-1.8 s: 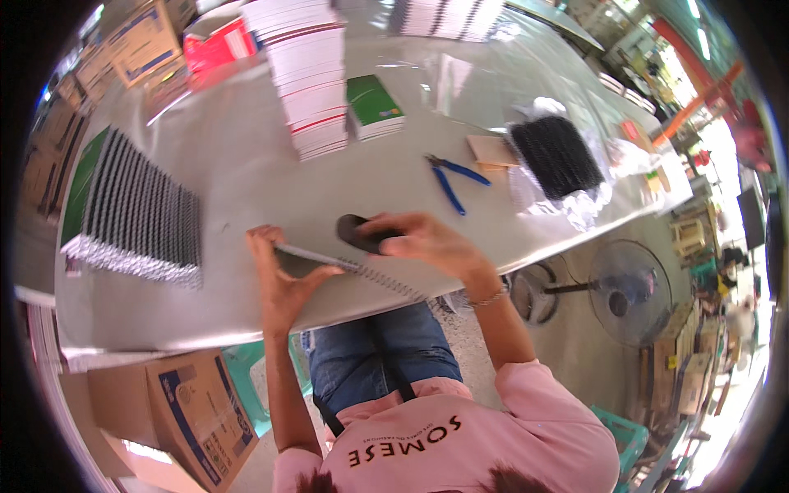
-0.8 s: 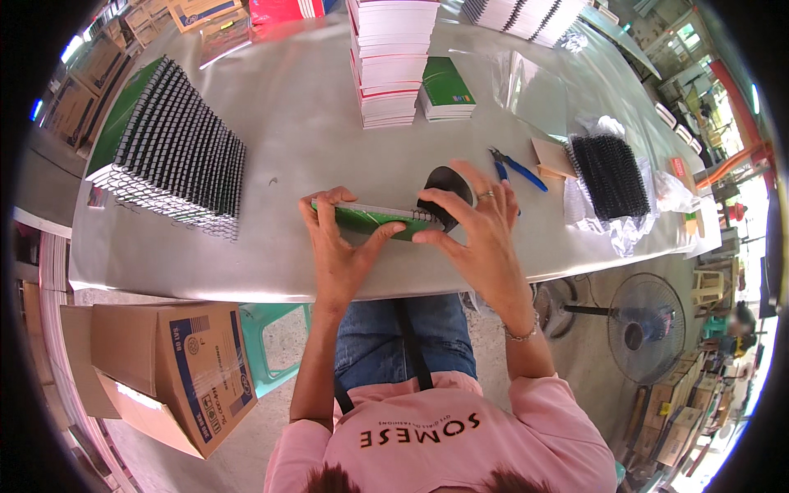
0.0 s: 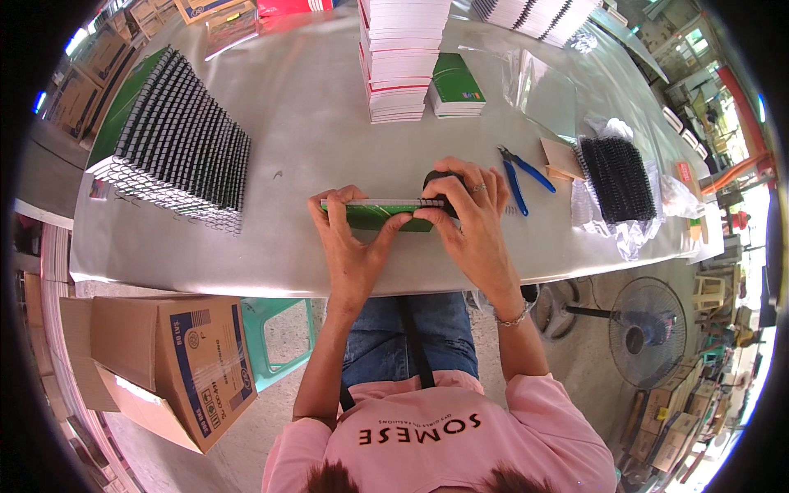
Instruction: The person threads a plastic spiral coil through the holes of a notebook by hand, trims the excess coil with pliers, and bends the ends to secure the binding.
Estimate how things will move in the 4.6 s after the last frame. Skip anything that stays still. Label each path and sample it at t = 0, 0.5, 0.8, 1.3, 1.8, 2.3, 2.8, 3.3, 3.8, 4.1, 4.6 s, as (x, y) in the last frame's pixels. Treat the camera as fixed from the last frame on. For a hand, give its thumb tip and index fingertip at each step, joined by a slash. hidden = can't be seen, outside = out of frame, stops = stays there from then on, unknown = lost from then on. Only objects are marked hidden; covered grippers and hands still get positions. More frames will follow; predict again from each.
black spiral coil: (439, 203) (440, 205) (440, 205) (441, 206) (443, 205) (466, 207) (472, 212) (459, 212) (448, 212) (454, 213) (455, 214)
black rubber pad: (441, 190) (438, 189) (446, 191) (448, 194) (445, 191) (441, 172) stops

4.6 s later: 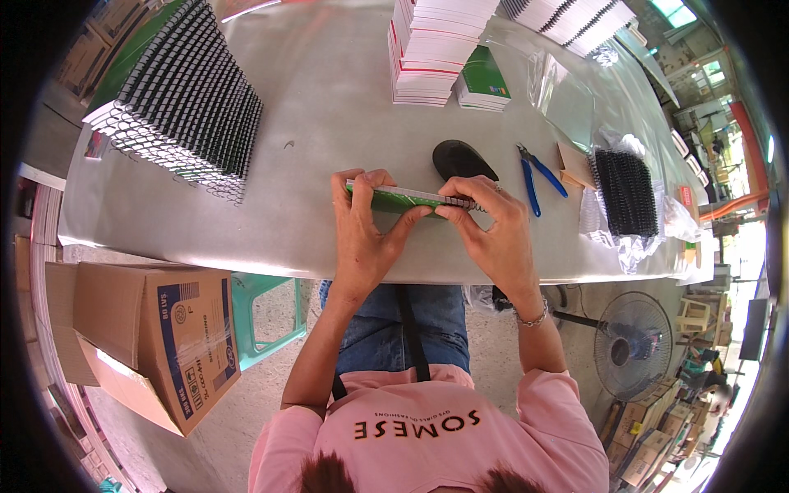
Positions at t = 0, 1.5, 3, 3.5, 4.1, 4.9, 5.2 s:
black spiral coil: (475, 206) (483, 238) (478, 246) (489, 200) stops
black rubber pad: (464, 163) (487, 189) (479, 181) (529, 157) stops
blue-handled pliers: (536, 174) (536, 174) (536, 174) (548, 182) (579, 152) (454, 259) (450, 255)
left hand: (421, 209)/(389, 177) (429, 225)/(374, 149) (423, 223)/(394, 184) (418, 205)/(391, 181) (437, 208)/(386, 184) (425, 209)/(387, 188) (424, 210)/(386, 187)
right hand: (445, 208)/(449, 191) (519, 218)/(497, 203) (460, 198)/(468, 176) (518, 193)/(546, 168) (564, 166)/(584, 134) (462, 252)/(414, 257) (463, 237)/(409, 251)

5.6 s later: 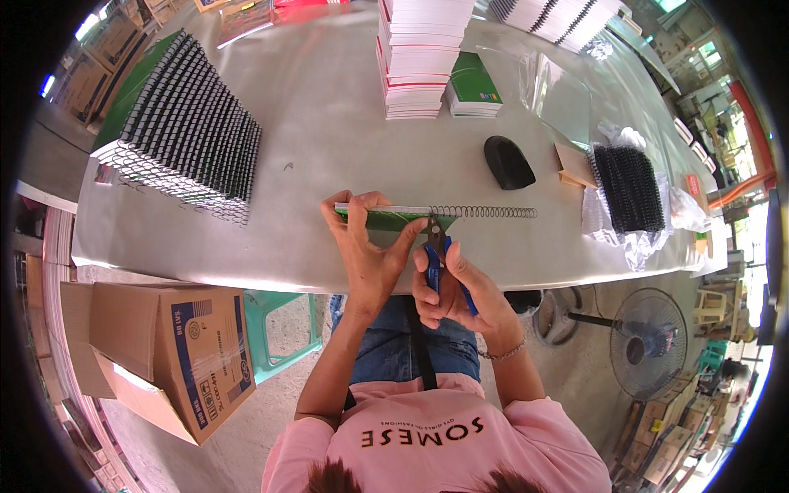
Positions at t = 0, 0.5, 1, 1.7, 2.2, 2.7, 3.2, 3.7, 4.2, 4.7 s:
green notebook: (396, 218) (398, 215) (371, 215) (390, 219) (395, 225) (385, 218) (393, 230) (407, 230) (409, 230) (399, 230)
black spiral coil: (483, 212) (487, 204) (469, 256) (462, 260) (469, 263) (406, 229) (468, 277) (460, 248) (457, 244) (484, 271)
black rubber pad: (508, 163) (508, 163) (508, 163) (452, 223) (462, 232) (446, 267) (438, 239) (433, 215) (436, 204) (428, 234)
blue-handled pliers: (443, 256) (445, 258) (545, 192) (553, 217) stops
left hand: (419, 223)/(383, 201) (417, 218)/(383, 199) (392, 228)/(357, 197) (418, 239)/(360, 171) (417, 243)/(356, 162) (412, 246)/(364, 166) (406, 247)/(368, 170) (406, 233)/(375, 175) (401, 229)/(377, 187) (401, 233)/(378, 196)
right hand: (464, 236)/(421, 268) (461, 233)/(430, 271) (526, 198)/(536, 173) (462, 256)/(447, 223) (458, 244)/(455, 215) (463, 298)/(444, 257) (438, 266)/(432, 226) (457, 226)/(433, 203) (437, 227)/(440, 208) (442, 258)/(429, 225)

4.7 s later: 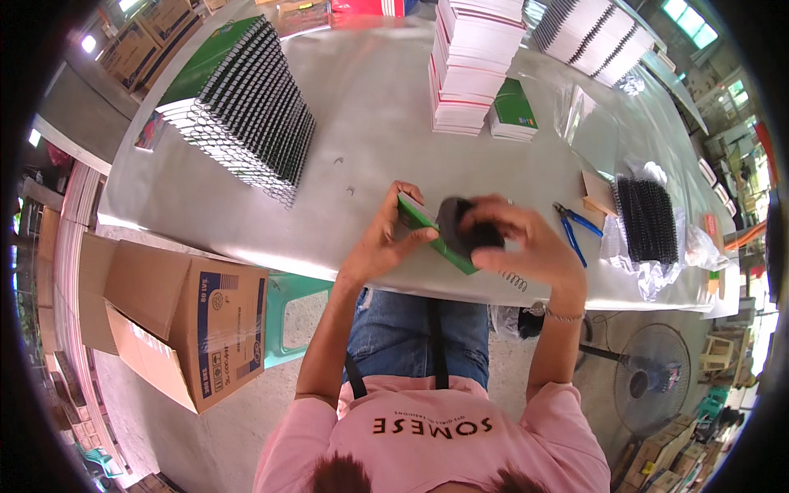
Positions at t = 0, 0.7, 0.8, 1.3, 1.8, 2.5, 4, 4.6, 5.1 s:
green notebook: (434, 232) (444, 234) (444, 234) (442, 234) (442, 238) (445, 236) (446, 243) stops
black spiral coil: (508, 276) (493, 248) (494, 249) (482, 255) (483, 259) (481, 248) (466, 244) (471, 246) (461, 238)
black rubber pad: (467, 228) (497, 222) (492, 211) (470, 216) (474, 233) (464, 214) (451, 209) (469, 200) (447, 204)
left hand: (435, 234)/(419, 198) (432, 224)/(418, 200) (433, 224)/(418, 201) (429, 233)/(417, 204) (430, 231)/(418, 205) (434, 229)/(421, 205) (422, 226)/(426, 186) (421, 221)/(429, 188) (418, 218)/(429, 183)
right hand: (473, 257)/(463, 228) (535, 226)/(491, 217) (517, 215)/(489, 210) (472, 230)/(470, 213) (485, 233)/(470, 222) (465, 232)/(466, 223) (458, 217)/(456, 212) (499, 182)/(471, 197) (454, 207)/(458, 212)

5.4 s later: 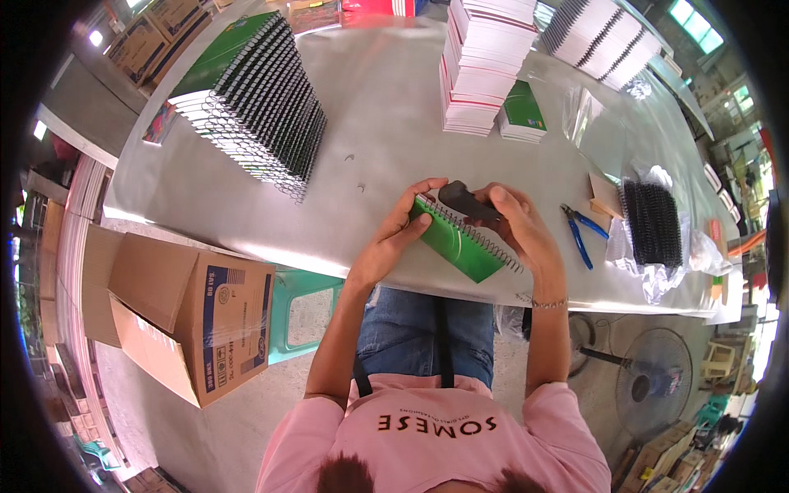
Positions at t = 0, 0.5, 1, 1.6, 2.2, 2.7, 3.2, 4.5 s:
green notebook: (459, 242) (458, 242) (469, 213) (467, 210) (471, 202) (464, 205) (201, 33) (256, 20)
black spiral coil: (472, 234) (468, 234) (477, 199) (469, 192) (466, 190) (462, 190) (179, 9) hidden
black rubber pad: (469, 202) (456, 196) (469, 179) stops
blue-handled pliers: (579, 229) (579, 229) (579, 221) (532, 219) (449, 239) (469, 266) (558, 203) (566, 214)
left hand: (431, 213)/(443, 179) (435, 213)/(445, 178) (443, 207)/(441, 193) (439, 205)/(433, 196) (422, 216)/(428, 201) (431, 219)/(430, 198) (147, 51)/(145, 63) (323, 48)/outside
right hand: (475, 198)/(471, 209) (459, 211)/(462, 198) (567, 229)/(588, 214) (519, 236)/(541, 211) (438, 256)/(460, 225) (466, 263)/(452, 252) (550, 208)/(560, 195) (528, 114)/(535, 127)

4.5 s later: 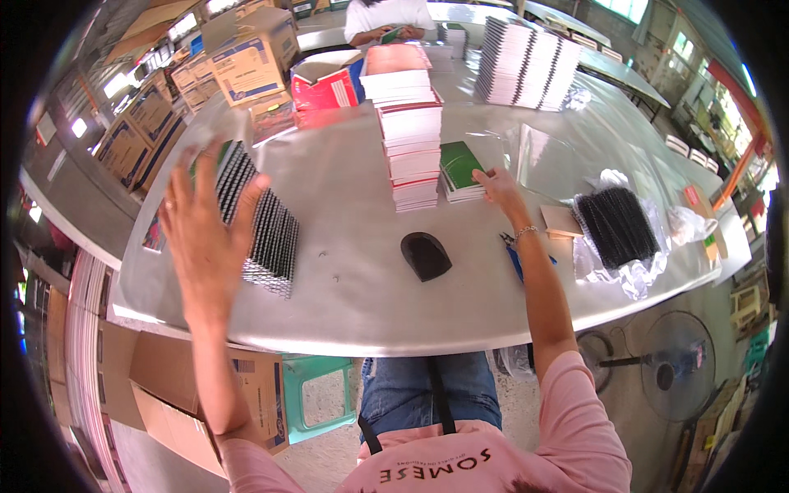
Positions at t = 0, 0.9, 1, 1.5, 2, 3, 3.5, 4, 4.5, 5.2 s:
green notebook: (460, 166) (400, 286) (399, 288) (397, 287) (391, 290) (387, 288) (384, 282) (389, 282) stops
black spiral coil: hidden hidden hidden (550, 233) (479, 275) (448, 283) (471, 270) stops
left hand: (268, 184)/(223, 140) (388, 297)/(385, 275) (402, 299)/(385, 276) (427, 292)/(388, 277) (429, 290)/(396, 278) (428, 288)/(400, 269) (407, 284)/(394, 268) (405, 282)/(395, 263) (406, 284)/(398, 264) (409, 287)/(402, 263)
right hand: (471, 172)/(482, 180) (599, 262)/(608, 253) (596, 256)/(601, 248) (579, 245)/(588, 220) (463, 276)/(458, 260) (445, 286)/(441, 276) (436, 275)/(440, 270) (431, 277)/(429, 265) (428, 278)/(426, 264) (436, 279)/(422, 255)

